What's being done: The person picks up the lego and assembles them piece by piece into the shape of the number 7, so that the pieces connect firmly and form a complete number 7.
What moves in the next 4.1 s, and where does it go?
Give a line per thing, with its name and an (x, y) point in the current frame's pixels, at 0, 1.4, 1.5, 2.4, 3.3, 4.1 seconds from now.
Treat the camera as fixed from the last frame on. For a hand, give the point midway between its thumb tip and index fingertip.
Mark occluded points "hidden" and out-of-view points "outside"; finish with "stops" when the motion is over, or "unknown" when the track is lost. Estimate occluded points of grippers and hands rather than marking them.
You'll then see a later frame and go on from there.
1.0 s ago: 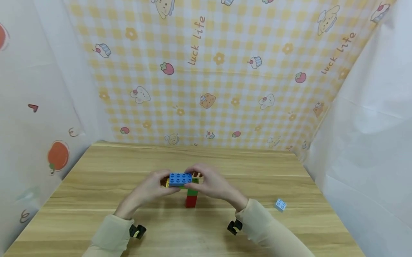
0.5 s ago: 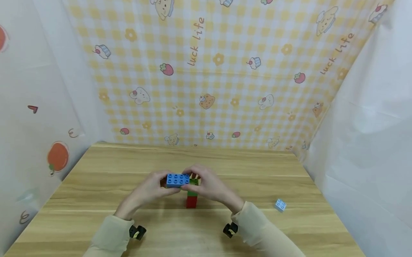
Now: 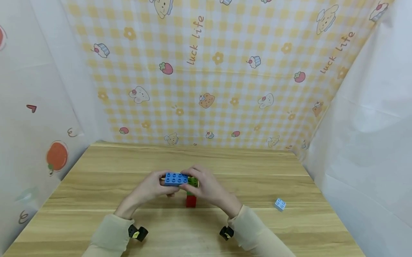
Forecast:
right hand: (177, 183) (177, 184) (177, 185) (180, 185) (253, 187) (277, 206)

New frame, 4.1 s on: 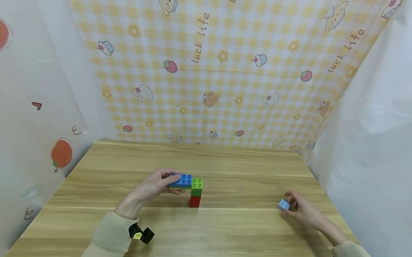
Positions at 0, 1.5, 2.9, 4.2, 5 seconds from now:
long blue lego brick: (181, 181) (181, 181) (181, 181) (181, 180) (200, 164)
small light blue lego brick: (284, 205) (206, 181) (197, 181) (198, 181) (213, 165)
red, green and yellow lego assembly: (196, 193) (196, 193) (195, 195) (195, 196) (211, 187)
left hand: (179, 179) (179, 179) (179, 180) (170, 183) (189, 163)
right hand: (281, 207) (204, 185) (193, 184) (196, 184) (212, 168)

